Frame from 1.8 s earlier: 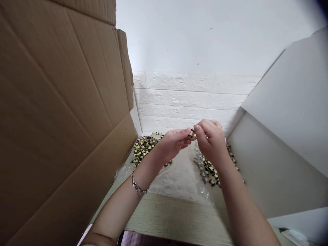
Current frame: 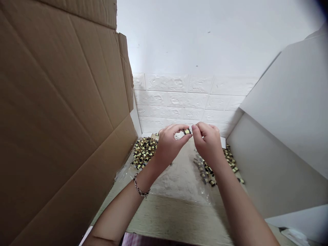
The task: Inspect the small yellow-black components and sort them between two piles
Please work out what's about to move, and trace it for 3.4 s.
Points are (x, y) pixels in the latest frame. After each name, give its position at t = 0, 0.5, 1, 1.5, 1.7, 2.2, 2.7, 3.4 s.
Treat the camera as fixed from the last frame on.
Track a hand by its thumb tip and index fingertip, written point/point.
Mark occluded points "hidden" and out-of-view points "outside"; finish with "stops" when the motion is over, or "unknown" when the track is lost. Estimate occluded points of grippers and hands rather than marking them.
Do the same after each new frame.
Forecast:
left hand: (191, 135)/(191, 129) (190, 135)/(190, 132) (194, 134)/(193, 129) (194, 133)/(193, 128) (193, 133)/(197, 129) (192, 131)/(196, 135) (199, 142)/(191, 121) (192, 135)/(190, 128)
right hand: (194, 126)/(197, 137) (191, 129)/(191, 136) (196, 128)/(197, 137) (194, 128)/(196, 138) (193, 128)/(195, 137) (198, 128)/(201, 138) (197, 126)/(203, 139) (196, 126)/(198, 138)

